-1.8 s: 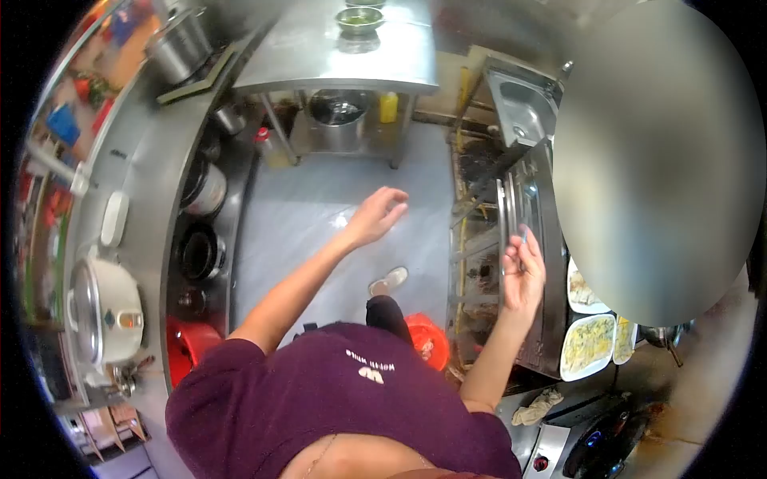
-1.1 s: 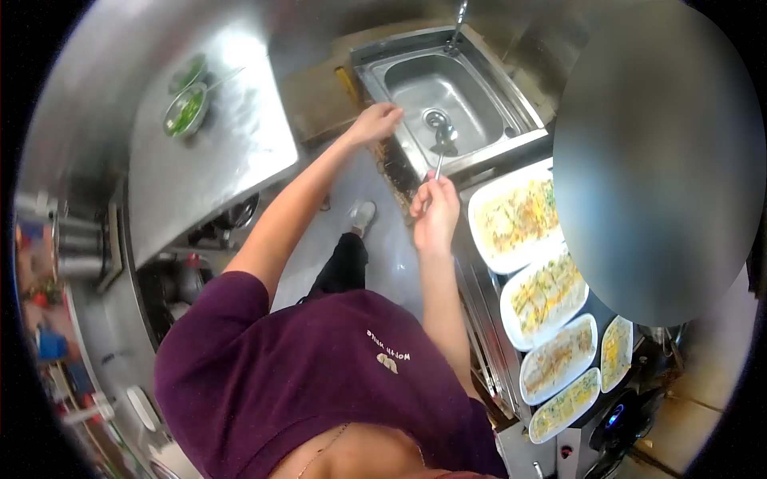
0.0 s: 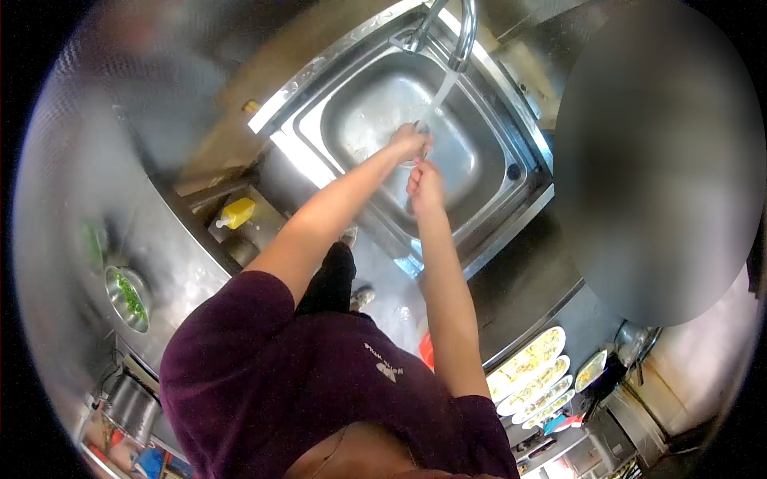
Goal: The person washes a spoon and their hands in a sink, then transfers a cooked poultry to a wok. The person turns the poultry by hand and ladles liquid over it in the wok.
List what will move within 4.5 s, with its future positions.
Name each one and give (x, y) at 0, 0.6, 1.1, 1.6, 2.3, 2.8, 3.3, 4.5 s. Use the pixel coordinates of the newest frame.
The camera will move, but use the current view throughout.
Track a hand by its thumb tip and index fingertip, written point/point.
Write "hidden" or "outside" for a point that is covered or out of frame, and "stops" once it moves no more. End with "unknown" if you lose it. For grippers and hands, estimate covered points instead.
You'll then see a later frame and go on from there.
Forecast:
metal spoon: (422, 141) (421, 146) (436, 148) (435, 159) (439, 161) (417, 152) (378, 165) (432, 148)
left hand: (432, 135)/(429, 140) (427, 129)/(428, 133) (439, 133)/(436, 135) (431, 140)/(432, 139) (437, 152)/(431, 150) (419, 125)/(429, 130) (389, 118)/(400, 133) (438, 134)/(436, 133)
right hand: (420, 161)/(415, 159) (415, 157)/(412, 157) (433, 165)/(430, 165) (436, 175)/(430, 172) (452, 179)/(445, 181) (411, 162)/(404, 164) (394, 122)/(394, 127) (431, 161)/(422, 168)

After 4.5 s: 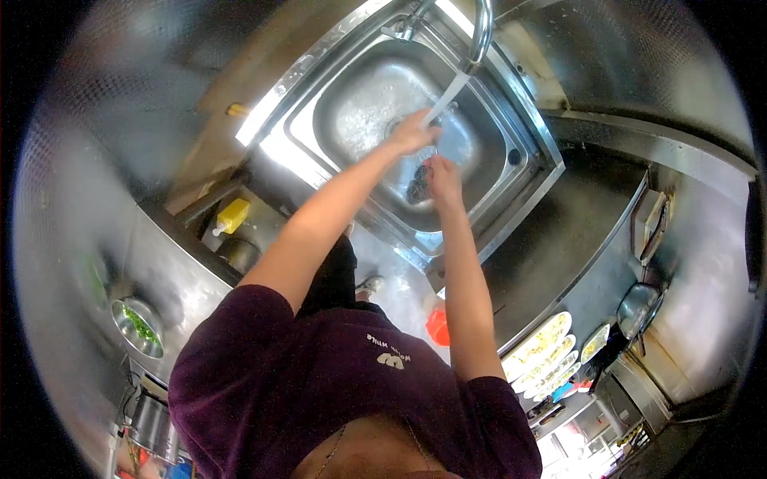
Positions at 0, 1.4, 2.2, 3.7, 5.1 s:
metal spoon: (434, 141) (413, 175) (417, 177) (441, 416) (428, 425)
left hand: (439, 127)/(437, 125) (414, 137)/(420, 141) (424, 124)/(420, 125) (394, 286)/(386, 280) (488, 393)/(486, 390)
right hand: (434, 155)/(425, 163) (417, 139)/(411, 149) (431, 129)/(424, 141) (440, 418)/(440, 414) (426, 425)/(425, 424)

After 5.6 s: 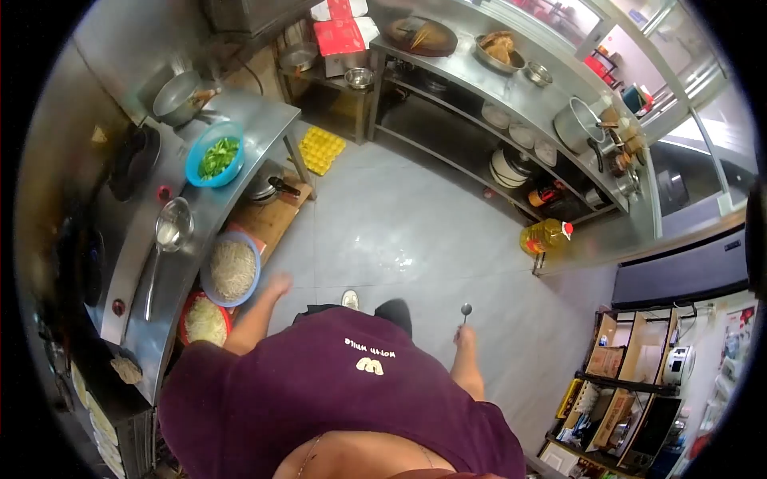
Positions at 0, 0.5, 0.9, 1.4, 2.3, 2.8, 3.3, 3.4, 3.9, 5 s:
metal spoon: (465, 316) (463, 130) (442, 87) hidden hidden hidden hidden hidden hidden hidden
large steel bowl: (499, 55) (499, 55) (499, 55) (499, 55) (487, 49) (345, 106) (187, 282) (171, 307) (142, 352) (139, 357)
whole cooked poultry: (499, 47) (499, 47) (499, 47) (499, 47) (482, 43) (333, 102) (179, 289) (165, 312) (139, 357) (133, 362)
left hand: (289, 278)/(288, 286) (336, 230)/(330, 237) (337, 212)/(336, 219) (382, 95)/(382, 100) (416, 197)/(418, 201) (348, 304)/(350, 306) (346, 368)/(350, 366) (354, 374)/(357, 371) (203, 444)/(210, 444) (109, 377)/(109, 374)
right hand: (462, 326)/(460, 325) (464, 141)/(463, 143) (444, 93)/(441, 94) (480, 77)/(473, 81) (503, 72)/(500, 68) (395, 110)/(387, 113) (211, 249)/(212, 247) (188, 275)/(189, 274) (144, 329)/(148, 327) (116, 313)/(122, 306)

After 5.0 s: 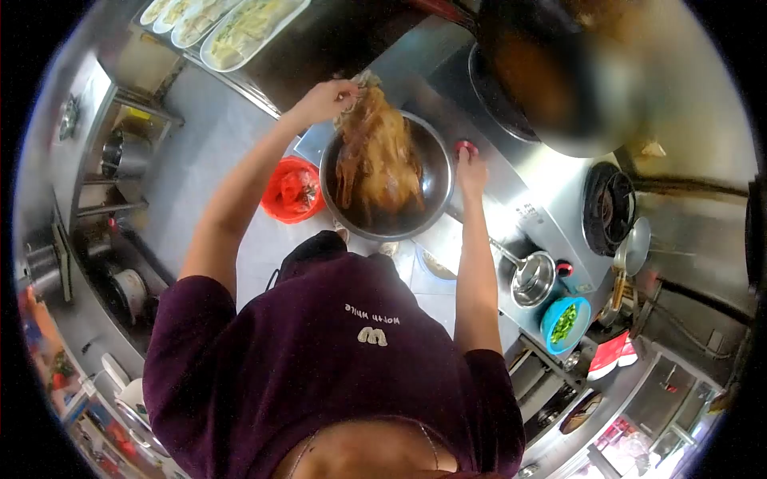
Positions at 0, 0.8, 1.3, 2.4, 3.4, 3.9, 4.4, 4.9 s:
whole cooked poultry: (379, 153) (379, 153) (379, 153) (379, 158) hidden hidden (543, 87) (547, 88)
left hand: (351, 99)/(354, 92) (320, 131)/(323, 129) (338, 103)/(343, 90) (365, 107)/(389, 107) unknown
right hand: (463, 149)/(466, 156) (470, 154)/(464, 158) (463, 172)/(460, 179) (431, 214)/(428, 212) unknown

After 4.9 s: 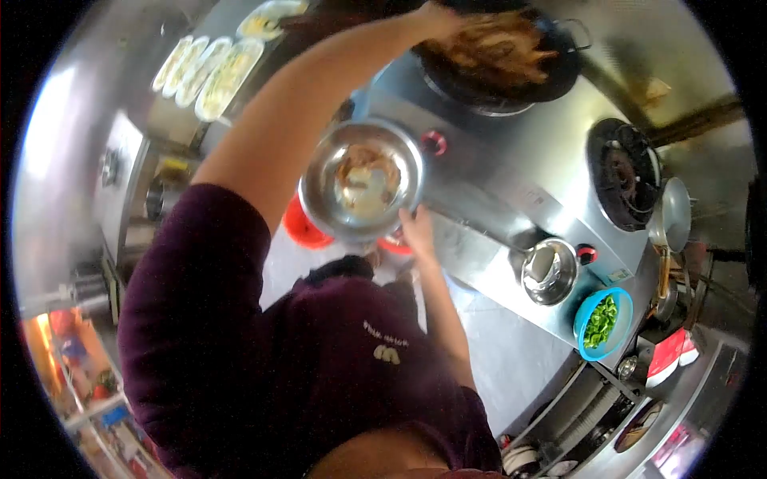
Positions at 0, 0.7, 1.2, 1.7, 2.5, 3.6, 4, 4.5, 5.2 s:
left hand: (455, 36)/(454, 28) (368, 176)/(360, 168) (369, 177)/(364, 170) (363, 174)/(359, 171) (244, 217)/(245, 211) (291, 187)/(291, 184) (298, 166)/(297, 163) (266, 151)/(265, 147) (456, 47)/(456, 28)
right hand: (403, 208)/(406, 211) (424, 217)/(424, 215) (438, 233)/(437, 229) (452, 244)/(451, 240) (463, 245)/(463, 241) (503, 248)/(499, 249) (492, 257)/(489, 257) (491, 206)/(489, 207) (528, 244)/(522, 245)

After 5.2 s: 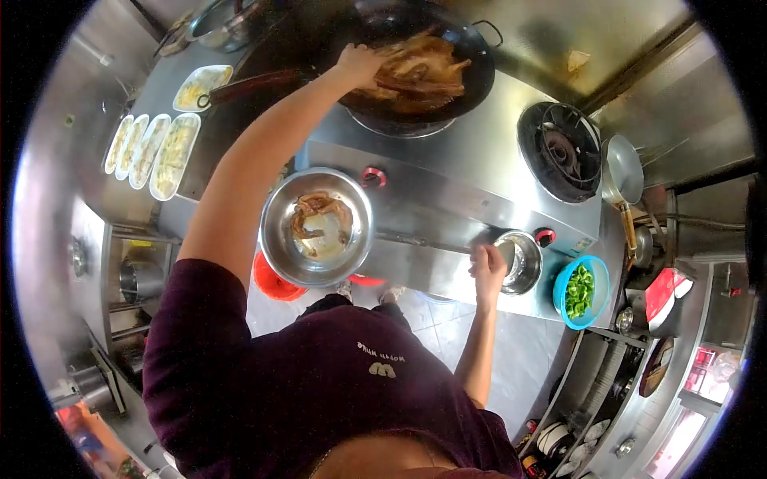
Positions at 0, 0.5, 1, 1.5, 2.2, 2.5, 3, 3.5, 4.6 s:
left hand: (374, 83)/(371, 65) (405, 103)/(390, 84) (449, 47)/(433, 44) (357, 42)/(362, 35) (200, 117)/(203, 103) (191, 296)/(190, 293) (248, 337)/(249, 336) (250, 348)/(253, 349) (251, 339)/(255, 340)
right hand: (482, 247)/(477, 249) (493, 236)/(488, 237) (505, 249)/(498, 249) (505, 255)/(500, 255) (455, 91)/(470, 91) (432, 94)/(453, 82) (422, 16)/(424, 12) (450, 34)/(454, 31) (356, 35)/(368, 30)

